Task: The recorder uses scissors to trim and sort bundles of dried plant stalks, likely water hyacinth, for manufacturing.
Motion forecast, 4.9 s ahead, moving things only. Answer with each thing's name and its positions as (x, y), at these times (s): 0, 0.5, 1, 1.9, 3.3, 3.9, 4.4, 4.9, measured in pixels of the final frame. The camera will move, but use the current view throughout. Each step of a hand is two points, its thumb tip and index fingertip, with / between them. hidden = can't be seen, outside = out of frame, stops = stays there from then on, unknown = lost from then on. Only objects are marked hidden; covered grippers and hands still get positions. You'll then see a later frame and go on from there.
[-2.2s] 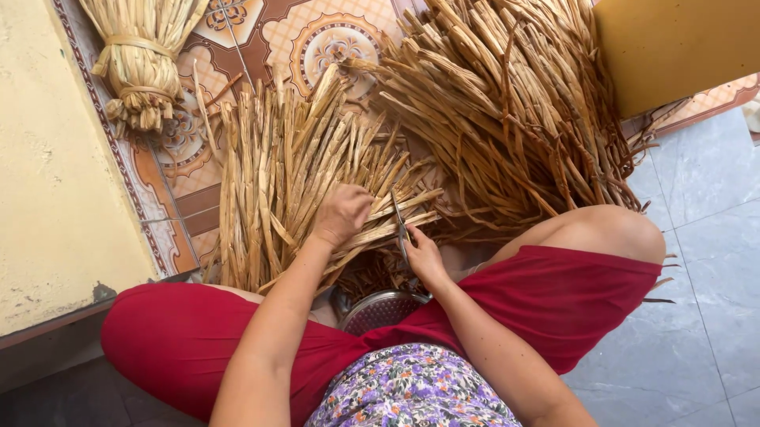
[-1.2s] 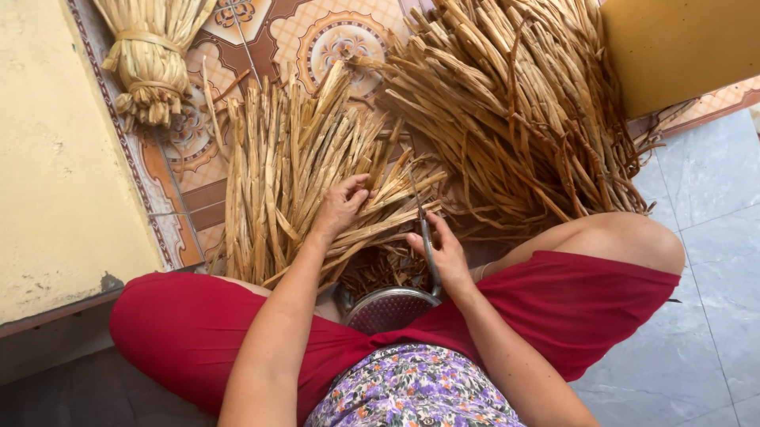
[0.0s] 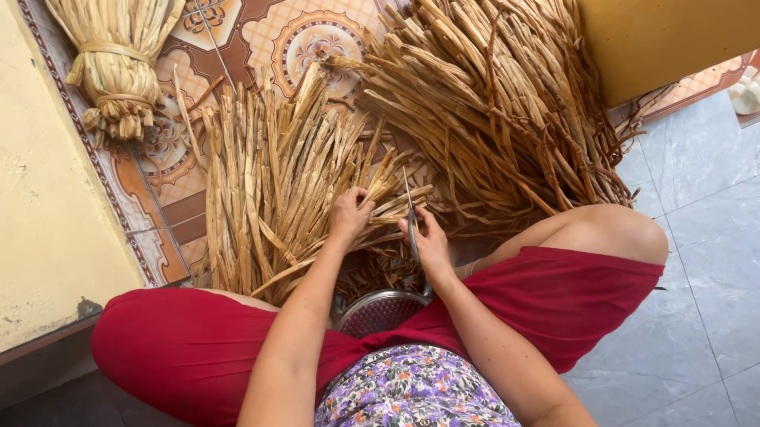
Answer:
metal scissors: (411, 216) (420, 211) (406, 224) (422, 220) (428, 216) (422, 213) (448, 213) (433, 214)
left hand: (373, 204)/(365, 198) (369, 199)/(373, 197) (375, 197)/(366, 187) (364, 198)/(364, 193) (387, 197)/(383, 190) (385, 197)/(384, 196) (391, 187)/(388, 183) (381, 197)/(379, 198)
right hand: (402, 221)/(414, 207) (408, 218)/(424, 201) (397, 231)/(412, 219) (410, 228)/(422, 214) (417, 220)/(424, 218) (412, 228)/(425, 210) (434, 217)/(437, 213) (422, 221)/(425, 213)

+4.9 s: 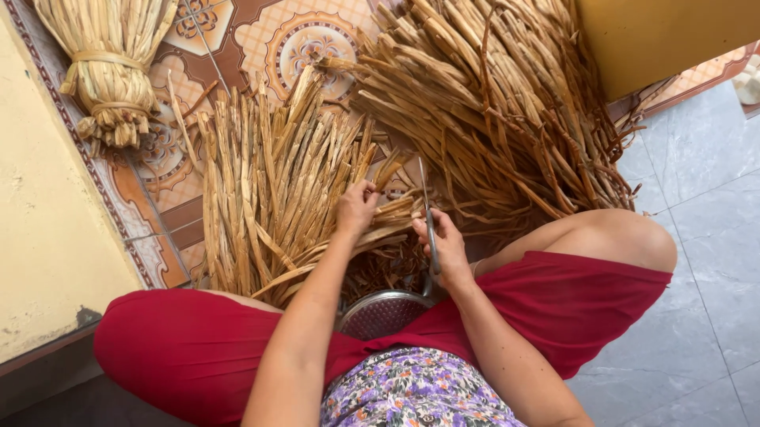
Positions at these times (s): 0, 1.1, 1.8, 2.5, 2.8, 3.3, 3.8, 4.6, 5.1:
metal scissors: (429, 213) (469, 198) (468, 198) (437, 198) (427, 197) (411, 210) (413, 212) (429, 205) (417, 204)
left hand: (377, 197)/(375, 198) (374, 204)/(379, 193) (382, 192)/(369, 171) (352, 165)/(353, 166) (360, 159)/(366, 155) (364, 176)/(361, 176) (370, 192)/(368, 190) (367, 190)/(353, 167) (359, 195)/(345, 173)
right hand: (418, 221)/(421, 213) (458, 199)/(457, 193) (459, 199)/(455, 195) (427, 203)/(425, 198) (417, 204)/(416, 199) (399, 223)/(415, 204) (401, 223)/(416, 205) (416, 213)/(418, 206) (407, 213)/(407, 205)

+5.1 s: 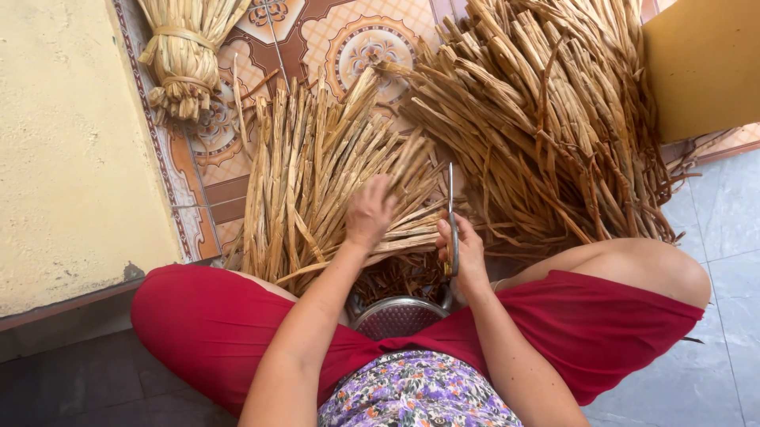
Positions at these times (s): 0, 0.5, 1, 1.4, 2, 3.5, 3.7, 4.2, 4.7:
metal scissors: (451, 215) (446, 219) (405, 224) (407, 229) (428, 226) (403, 222) stops
left hand: (393, 198)/(384, 175) (367, 202)/(367, 186) (374, 206)/(369, 191) (361, 194)/(354, 197) (389, 210)/(387, 206) (343, 202)/(337, 201) (356, 185)/(351, 188) (341, 179)/(337, 179) (351, 189)/(340, 185)
right hand: (441, 222)/(441, 215) (435, 226)/(436, 219) (396, 236)/(409, 221) (397, 244)/(414, 226) (414, 235)/(429, 217) (402, 243)/(411, 213) (403, 242)/(410, 212) (402, 240)/(409, 211) (410, 236)/(416, 209)

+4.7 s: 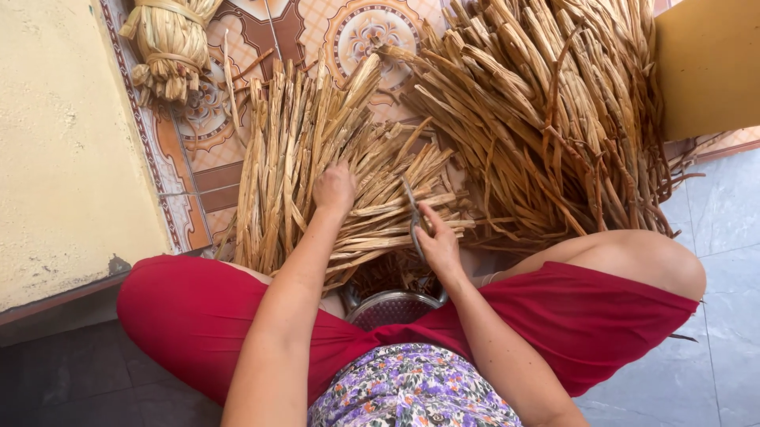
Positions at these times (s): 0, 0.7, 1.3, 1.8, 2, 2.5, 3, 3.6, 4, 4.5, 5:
metal scissors: (414, 212) (455, 200) (463, 201) (463, 198) (460, 199) (406, 214) (419, 212) (417, 206) (418, 205) (430, 206) (494, 201)
left hand: (356, 180)/(345, 176) (361, 191)/(345, 167) (389, 201)/(386, 191) (413, 170)/(399, 149) (403, 220)/(392, 190) (361, 188)/(367, 178) (364, 187)/(361, 185) (357, 192)/(354, 198) (387, 196)/(385, 180) (375, 197)/(380, 188) (411, 256)/(412, 206)
right hand: (416, 230)/(423, 203) (446, 211)/(464, 190) (455, 213)/(470, 195) (453, 211)/(469, 192) (453, 213)/(468, 193) (410, 222)/(408, 209) (413, 219)/(417, 207) (409, 215)/(414, 202) (410, 216)/(417, 200) (419, 216)/(425, 205) (489, 195)/(481, 202)

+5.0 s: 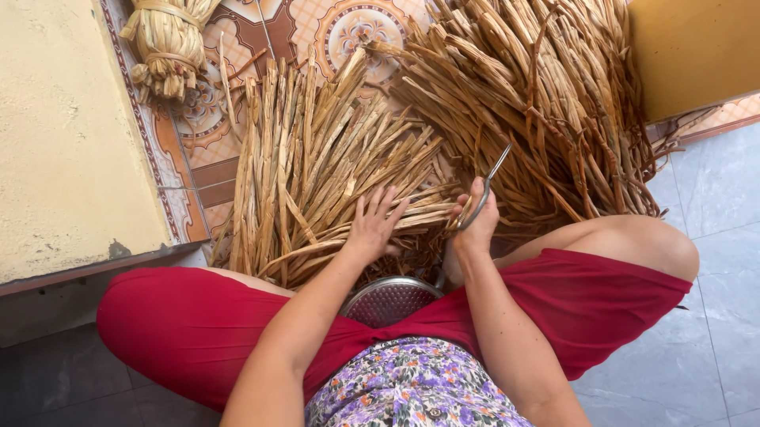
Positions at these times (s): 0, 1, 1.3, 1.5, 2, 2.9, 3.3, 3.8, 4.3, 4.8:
metal scissors: (486, 186) (414, 189) (418, 185) (415, 184) (424, 198) (407, 211) stops
left hand: (407, 245)/(405, 194) (362, 189)/(354, 168) (358, 171)/(333, 147) (380, 173)/(365, 148) (377, 179)/(385, 169) (373, 176)/(361, 142) (286, 175)/(271, 172) (325, 188)/(310, 166) (324, 183)/(282, 156) (347, 184)/(342, 166)
right hand: (481, 181)/(474, 188) (407, 201)/(413, 187) (409, 198)/(416, 182) (405, 202)/(417, 181) (414, 209)/(416, 199) (399, 212)/(399, 220) stops

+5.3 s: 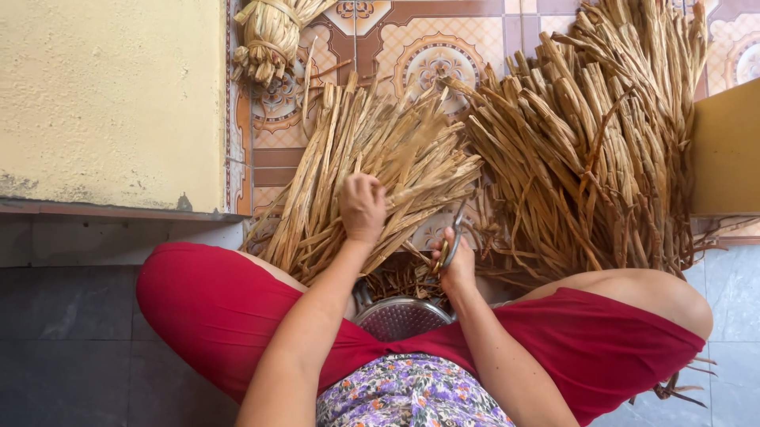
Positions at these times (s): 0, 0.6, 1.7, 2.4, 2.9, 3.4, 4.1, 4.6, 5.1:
metal scissors: (456, 229) (419, 224) (406, 224) (407, 222) (433, 217) (427, 209) (433, 210) (459, 209) (449, 211)
left hand: (379, 183)/(372, 185) (370, 183)/(363, 180) (348, 166)/(343, 164) (393, 170)/(375, 161) (382, 149)/(364, 138) (386, 184)/(375, 176) (383, 183)/(384, 182) (425, 162)/(418, 151) (422, 226)/(408, 185)
right hand: (449, 229)/(446, 235) (413, 235)/(420, 219) (403, 233)/(400, 226) (404, 231)/(401, 224) (424, 224)/(424, 216) (417, 223)/(423, 206) (423, 223)/(428, 207) (447, 220)/(457, 206) (438, 217)/(446, 206)

